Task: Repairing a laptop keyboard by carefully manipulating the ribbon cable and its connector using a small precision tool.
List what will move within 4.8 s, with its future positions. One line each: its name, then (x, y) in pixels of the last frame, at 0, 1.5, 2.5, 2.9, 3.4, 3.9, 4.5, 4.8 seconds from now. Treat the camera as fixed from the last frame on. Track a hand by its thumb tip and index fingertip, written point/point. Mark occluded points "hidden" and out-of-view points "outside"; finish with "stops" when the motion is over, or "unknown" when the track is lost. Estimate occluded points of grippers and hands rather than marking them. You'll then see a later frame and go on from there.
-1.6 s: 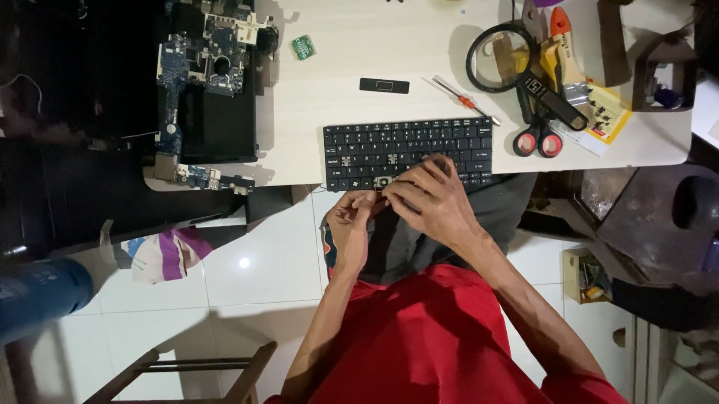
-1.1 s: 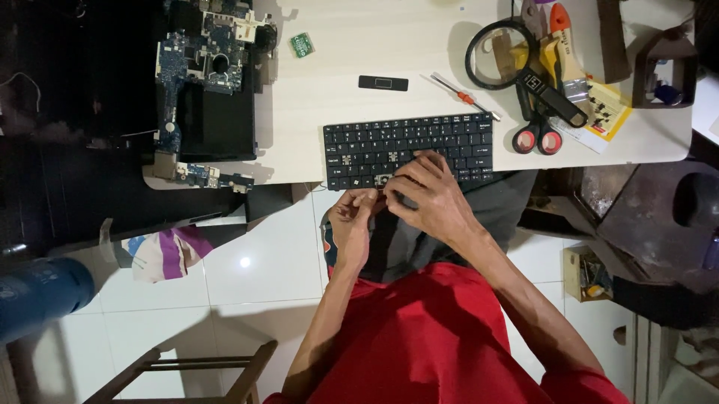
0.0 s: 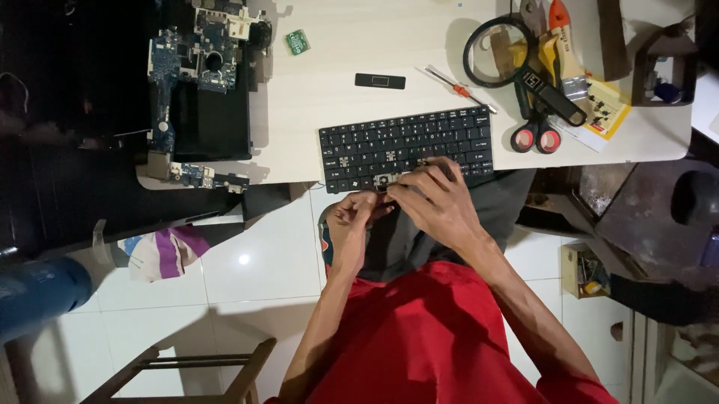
small orange-handled screwdriver: (462, 91) (462, 91) (472, 89) (476, 81) (463, 142) (458, 148) (455, 143) (454, 143)
thin metal stabilizer wire: hidden (409, 172) (416, 89) stops
left hand: (374, 198)/(378, 199) (376, 191)/(373, 183) (386, 181)/(385, 174) stops
right hand: (393, 191)/(388, 185) (432, 173)/(432, 172) (459, 85)/(458, 87) (461, 75)/(464, 71) (466, 140)/(451, 128) (442, 152)/(432, 146) (434, 146)/(435, 141) (433, 144)/(433, 141)

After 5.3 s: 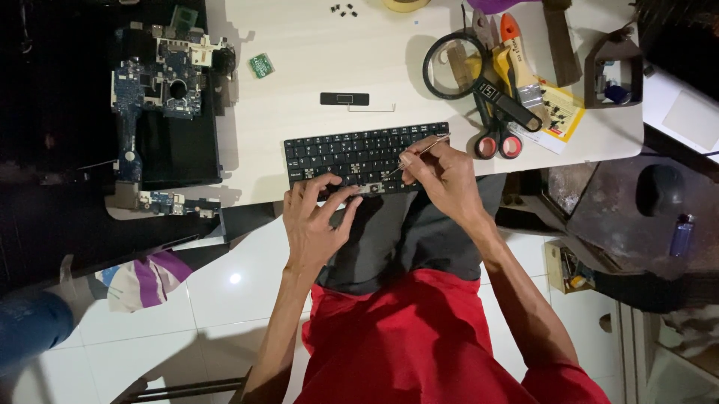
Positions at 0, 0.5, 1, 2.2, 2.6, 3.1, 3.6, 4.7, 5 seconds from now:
small orange-handled screwdriver: (418, 156) hidden hidden (451, 243) (448, 244) (448, 245) (434, 247) hidden hidden
black magnifying glass: (471, 80) (483, 74) (478, 73) (416, 220) (413, 221) (412, 221) (398, 225) (442, 119) (445, 108)
left hand: (359, 196)/(357, 190) (361, 194)/(358, 189) (365, 190)/(362, 185) (374, 206)/(376, 188) (373, 207)/(374, 189) (371, 208)/(371, 175) (355, 209)/(335, 169) (352, 202)/(340, 192) (349, 200)/(338, 192)
right hand: (401, 160)/(404, 157) (470, 101)/(468, 107) (482, 94)/(496, 74) (440, 224)/(435, 211) (440, 223)/(433, 209) (440, 225)/(433, 211) (426, 227)/(418, 214) (458, 136)/(462, 120) (447, 123)/(464, 108)

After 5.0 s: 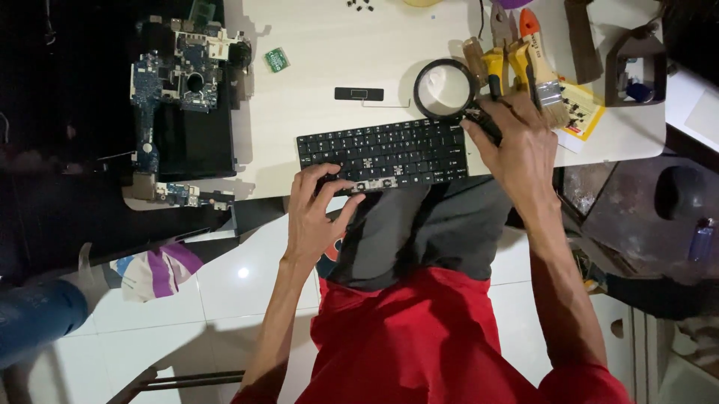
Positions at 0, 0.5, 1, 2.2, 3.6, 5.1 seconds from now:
small orange-handled screwdriver: hidden (433, 154) (405, 163) (404, 169) (408, 151) (402, 167)
right hand: (463, 119)/(480, 104) (452, 129)/(411, 145) (389, 174)/(387, 168) (388, 171)/(393, 166) (390, 160)/(394, 152) (391, 173)/(401, 174)

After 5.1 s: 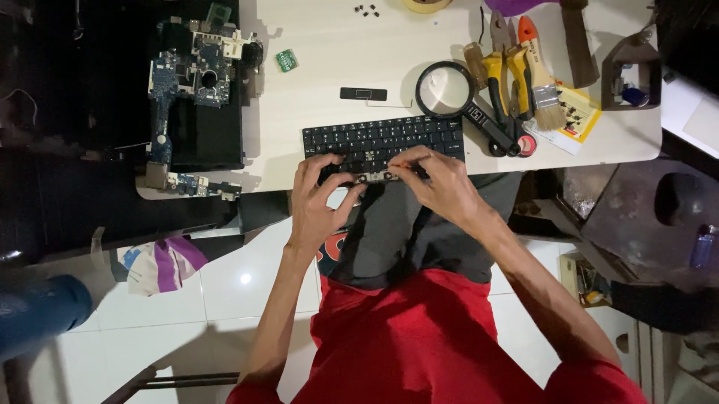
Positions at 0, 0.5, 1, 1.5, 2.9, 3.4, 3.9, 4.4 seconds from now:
small orange-handled screwdriver: (406, 165) (393, 161) (392, 144) (389, 137) (401, 180) (400, 173) (399, 166) (396, 165)
right hand: (394, 171)/(405, 171) (390, 165)/(386, 163) (386, 156)/(382, 145) (379, 151)/(385, 142) (398, 182)/(395, 177) (397, 180)/(399, 175) (397, 173)/(403, 169) (393, 172)/(396, 166)

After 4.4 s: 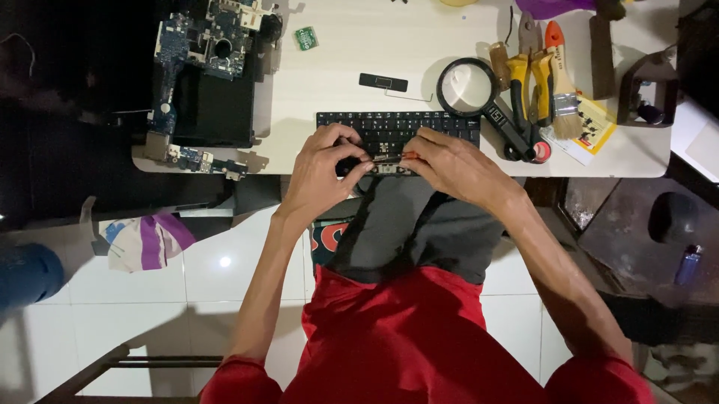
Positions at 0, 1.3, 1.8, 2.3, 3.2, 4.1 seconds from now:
small orange-handled screwdriver: (411, 156) (414, 167) (414, 165) (424, 186) (423, 185) (428, 175)
left hand: (369, 164)/(364, 163) (367, 165)/(367, 165) (367, 168)/(367, 166) (363, 179)/(371, 169) (364, 179)/(368, 167) (371, 176)/(366, 165)
right hand: (408, 163)/(411, 157) (412, 166)/(409, 164) (412, 166)/(410, 163) (417, 177)/(408, 169) (418, 183)/(411, 170) (417, 174)/(406, 165)

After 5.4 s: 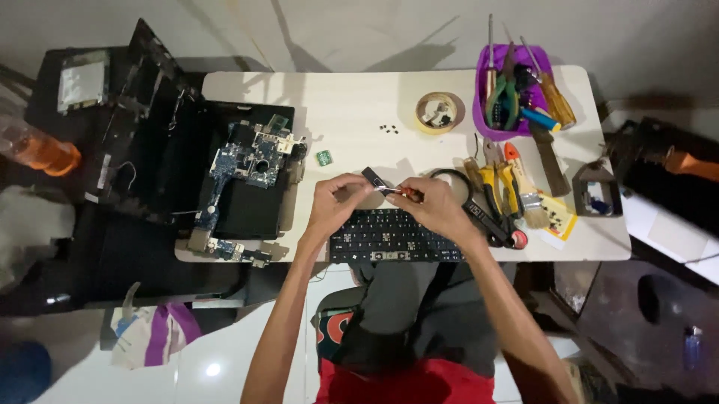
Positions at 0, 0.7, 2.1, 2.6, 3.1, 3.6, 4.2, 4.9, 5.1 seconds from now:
small orange-handled screwdriver: (409, 193) (396, 201) (392, 204) (394, 204) (397, 200) (397, 197) (401, 194) (406, 199) (405, 199)
black spacebar keycap: (376, 182) (364, 186) (361, 190) (361, 190) (362, 188) (362, 187) (364, 187) stops
left hand: (371, 188)/(372, 184) (358, 187)/(360, 200) (351, 185)/(354, 193) (354, 187)/(352, 194) (355, 189)/(356, 186) (359, 192)/(358, 172) (363, 193)/(361, 175) (363, 189)/(362, 177) (360, 185)/(362, 182)
right hand: (393, 202)/(401, 200) (382, 197)/(382, 209) (378, 202)/(386, 216) (382, 201)/(382, 212) (384, 194)/(385, 207) (386, 192)/(384, 203) (388, 188)/(385, 199) (389, 188)/(390, 192) (387, 192)/(390, 193)

